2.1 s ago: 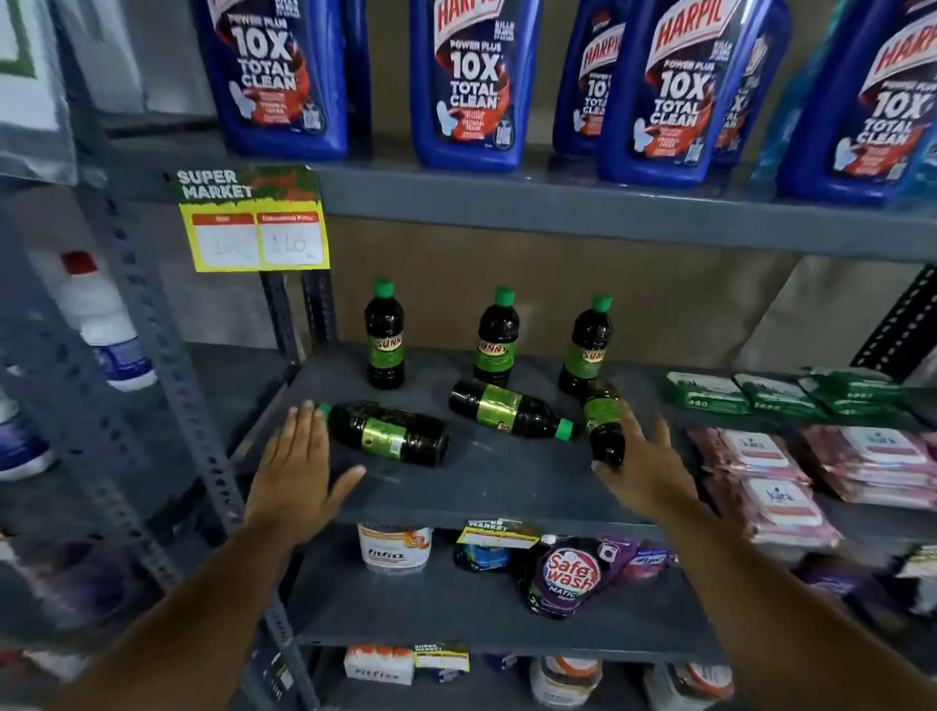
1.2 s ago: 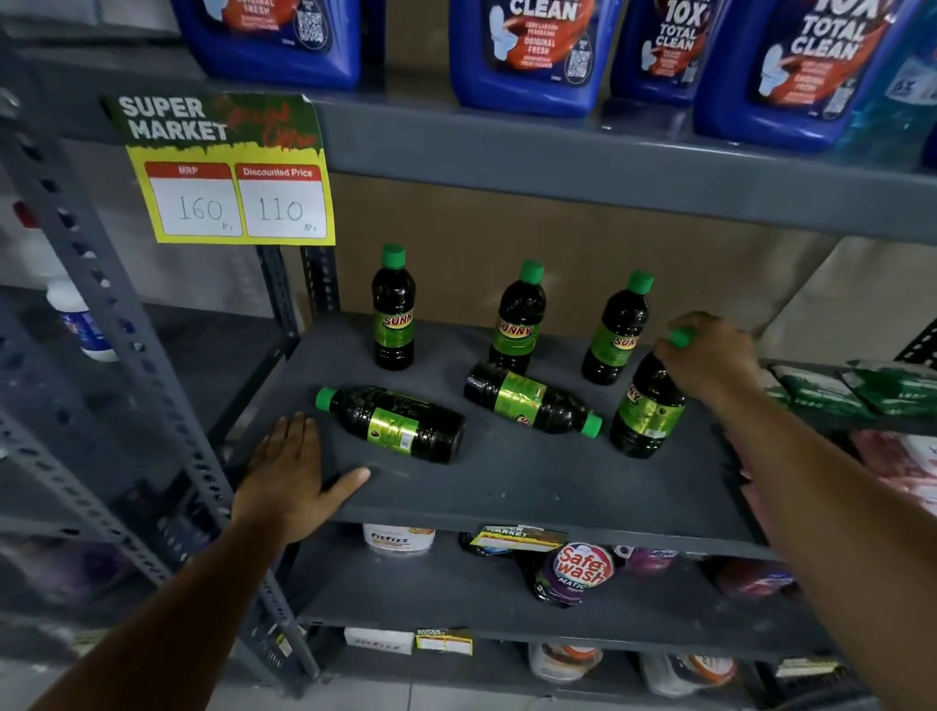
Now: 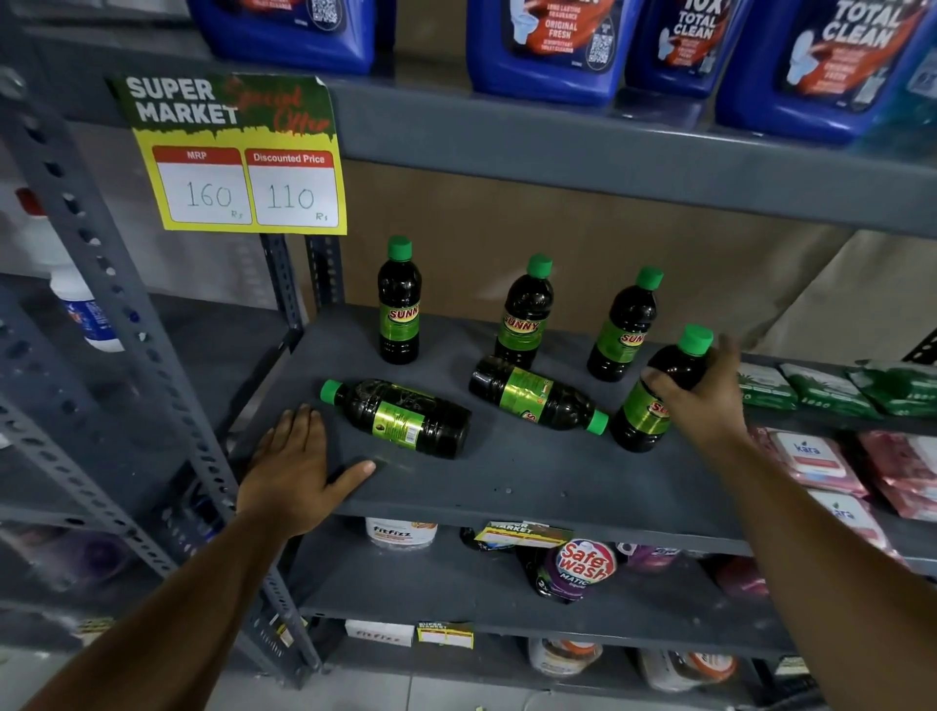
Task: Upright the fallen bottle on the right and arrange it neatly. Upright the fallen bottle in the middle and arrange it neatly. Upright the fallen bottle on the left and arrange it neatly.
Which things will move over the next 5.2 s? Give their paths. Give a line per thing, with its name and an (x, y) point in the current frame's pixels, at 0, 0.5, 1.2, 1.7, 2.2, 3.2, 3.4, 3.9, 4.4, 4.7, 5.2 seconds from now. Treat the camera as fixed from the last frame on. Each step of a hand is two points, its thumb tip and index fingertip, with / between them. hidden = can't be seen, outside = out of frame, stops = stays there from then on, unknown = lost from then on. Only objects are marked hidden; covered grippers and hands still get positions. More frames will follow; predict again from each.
dark bottle with green cap: (534, 397) (531, 395) (559, 387) (559, 390) (552, 383) (539, 380) stops
dark bottle with green cap: (398, 418) (398, 418) (398, 418) (398, 418) (398, 418) (393, 415) (394, 408) (404, 372) stops
left hand: (366, 462)/(312, 410) (365, 461)/(309, 411) (368, 462)/(311, 411) (367, 462)/(310, 412) (368, 462)/(310, 408) (369, 462)/(312, 410) (368, 460)/(313, 410) (369, 460)/(314, 410) (344, 444)/(315, 410) stops
right hand: (651, 373)/(696, 346) (567, 446)/(575, 380) (572, 345)/(580, 319) (536, 361)/(585, 318) (519, 434)/(558, 390) (405, 455)/(420, 376) (397, 439)/(421, 377) (379, 424)/(409, 386) (383, 423)/(422, 385) (386, 425)/(416, 398) (378, 429)/(415, 381)

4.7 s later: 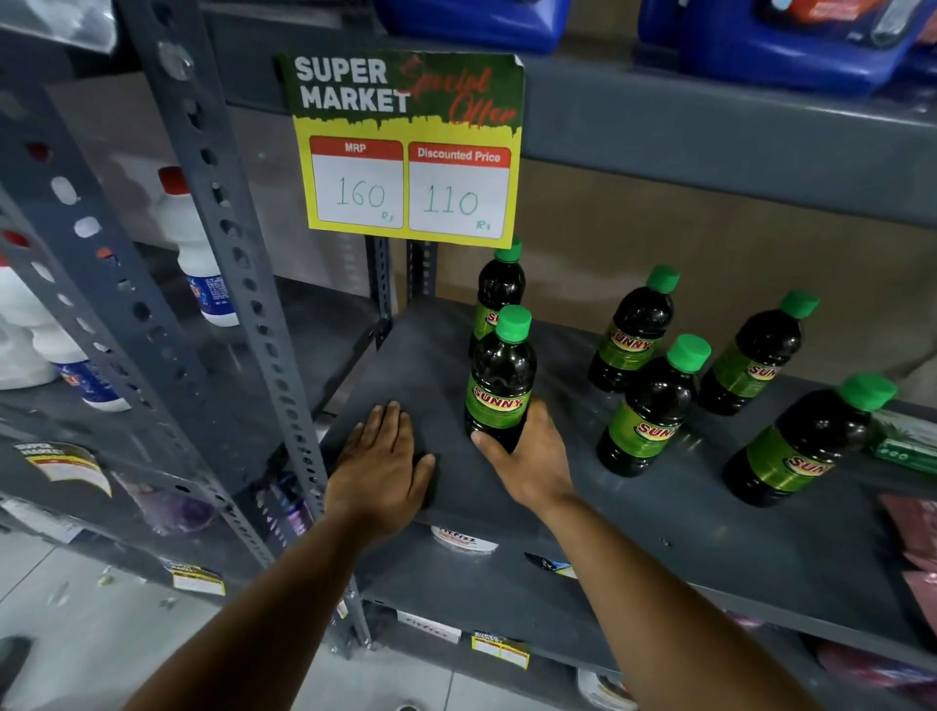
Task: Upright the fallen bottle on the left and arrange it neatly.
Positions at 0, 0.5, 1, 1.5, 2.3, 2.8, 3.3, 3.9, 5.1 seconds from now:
dark bottle with green cap: (802, 443) (802, 443) (802, 443) (802, 443) (802, 443) (802, 443) (802, 443) (803, 450) (814, 499)
dark bottle with green cap: (651, 409) (651, 409) (651, 409) (651, 409) (643, 419) (641, 458) stops
dark bottle with green cap: (501, 381) (502, 383) (484, 424) (476, 432) stops
right hand: (474, 435)/(507, 409) (467, 439)/(508, 392) (458, 482)/(493, 439) (507, 476)/(543, 447) (584, 465)/(640, 445) (583, 508)/(638, 480) (767, 494)/(845, 489) (729, 485)/(782, 475) (733, 542)/(789, 521)

